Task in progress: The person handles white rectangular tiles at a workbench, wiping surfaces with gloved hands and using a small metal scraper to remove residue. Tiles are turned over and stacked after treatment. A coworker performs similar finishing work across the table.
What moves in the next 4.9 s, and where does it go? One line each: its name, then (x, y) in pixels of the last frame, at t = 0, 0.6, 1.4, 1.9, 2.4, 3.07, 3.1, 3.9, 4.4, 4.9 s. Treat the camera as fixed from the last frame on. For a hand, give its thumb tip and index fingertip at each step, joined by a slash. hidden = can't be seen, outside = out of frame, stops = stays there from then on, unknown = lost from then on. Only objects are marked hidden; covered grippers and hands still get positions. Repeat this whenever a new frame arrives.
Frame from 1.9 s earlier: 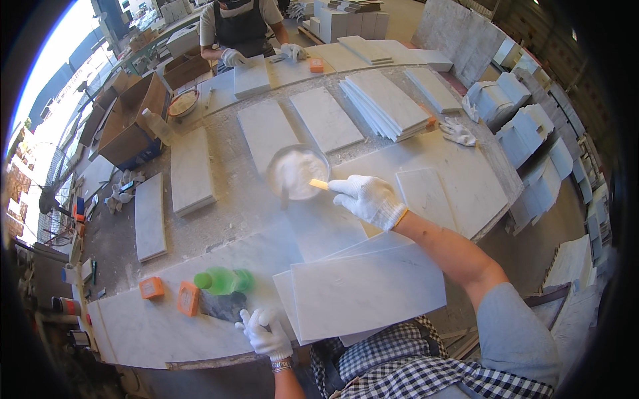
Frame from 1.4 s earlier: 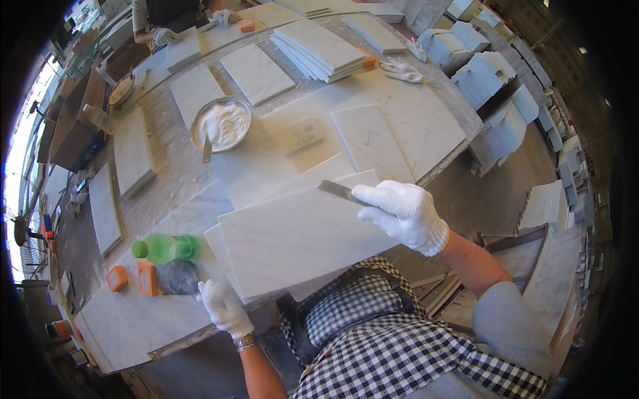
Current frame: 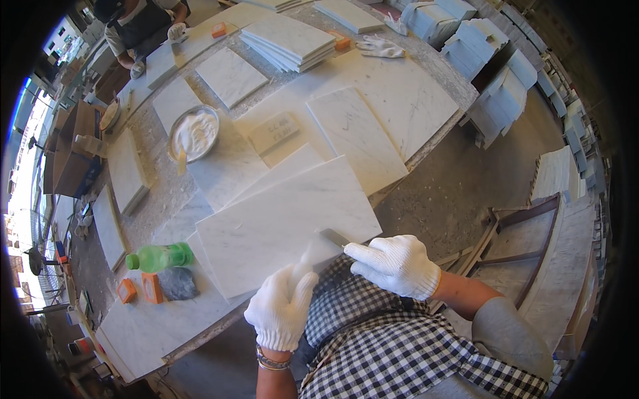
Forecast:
small metal scraper: (335, 239) (330, 240) (343, 233) (345, 231) (386, 185) (376, 169) (364, 182) (387, 189) (384, 184) (373, 169)
small translucent glue bottle: (303, 267) (299, 266) (307, 259) (308, 257) (188, 311) (199, 303) stops
left hand: (311, 277)/(292, 270) (306, 277)/(290, 274) (313, 270)/(295, 272) (312, 268)/(295, 272) (184, 315)/(179, 308) (206, 309)/(194, 308) (207, 311)/(195, 310) (247, 227)/(195, 215) (255, 248)/(201, 236) (312, 252)/(253, 218)
right hand: (355, 268)/(349, 247) (348, 274)/(343, 253) (361, 266)/(359, 243) (362, 263)/(361, 241) (398, 213)/(399, 188) (377, 191)/(371, 176) (372, 201)/(365, 186) (396, 211)/(388, 193) (389, 201)/(385, 187) (384, 191)/(378, 179)

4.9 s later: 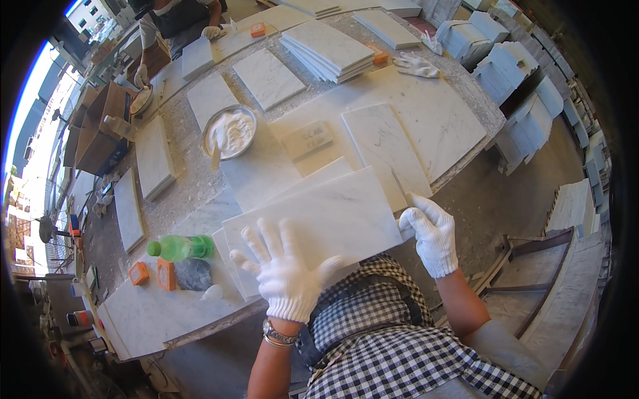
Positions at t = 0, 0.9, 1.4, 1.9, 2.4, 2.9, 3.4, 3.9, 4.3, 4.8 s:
small metal scraper: (401, 188) (413, 173) (274, 146) (259, 144) (278, 179) (300, 196) (314, 195) (323, 208) (304, 249) (323, 247)
left hand: (333, 261)/(280, 221) (293, 249)/(237, 223) (264, 219)/(230, 208) (290, 224)/(237, 208) (292, 229)/(237, 205) (284, 219)/(236, 201) (292, 235)/(239, 215) (364, 259)/(349, 230) (319, 244)/(330, 250) (292, 240)/(305, 242)
right hand: (409, 210)/(405, 198) (415, 196)/(416, 178) (298, 160)/(290, 144) (274, 153)/(269, 140) (305, 191)/(294, 177) (336, 212)/(321, 193) (345, 214)/(332, 193) (355, 233)/(343, 204) (341, 264)/(319, 229) (343, 254)/(325, 225)

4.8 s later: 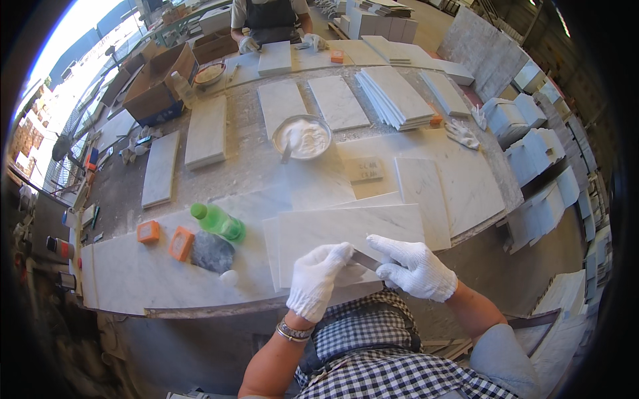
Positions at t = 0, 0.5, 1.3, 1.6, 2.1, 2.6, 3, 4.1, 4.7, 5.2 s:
small metal scraper: (364, 260) (388, 213) (334, 223) (328, 223) (337, 220) (316, 230) (389, 207) (377, 200) (323, 157) (389, 204)
left hand: (344, 246)/(350, 252) (391, 314)/(392, 291) (308, 247)/(275, 219) (308, 247)/(276, 220) (306, 245)/(276, 219) (297, 242)/(275, 219) (374, 281)/(347, 242) (332, 231)/(306, 202) (339, 232)/(315, 205) (332, 231)/(309, 204)
right hand: (379, 271)/(370, 243) (390, 224)/(385, 218) (354, 241)/(342, 221) (349, 241)/(337, 221) (346, 238)/(335, 222) (340, 239)/(330, 225) (400, 225)/(393, 206) (389, 215)/(382, 193) (329, 163)/(326, 157) (402, 213)/(392, 199)

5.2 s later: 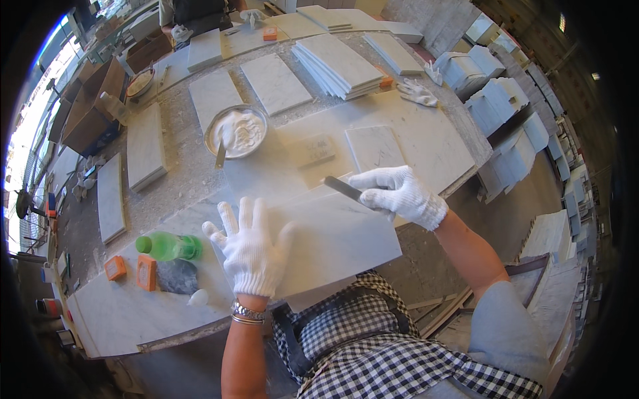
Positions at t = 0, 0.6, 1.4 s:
small metal scraper: (343, 189) (382, 221) (387, 223)
left hand: (288, 229)/(257, 204) (352, 266)/(341, 230) (344, 244)/(312, 210)
right hand: (360, 197)/(347, 182) (400, 236)/(394, 217) (404, 240)/(398, 221)

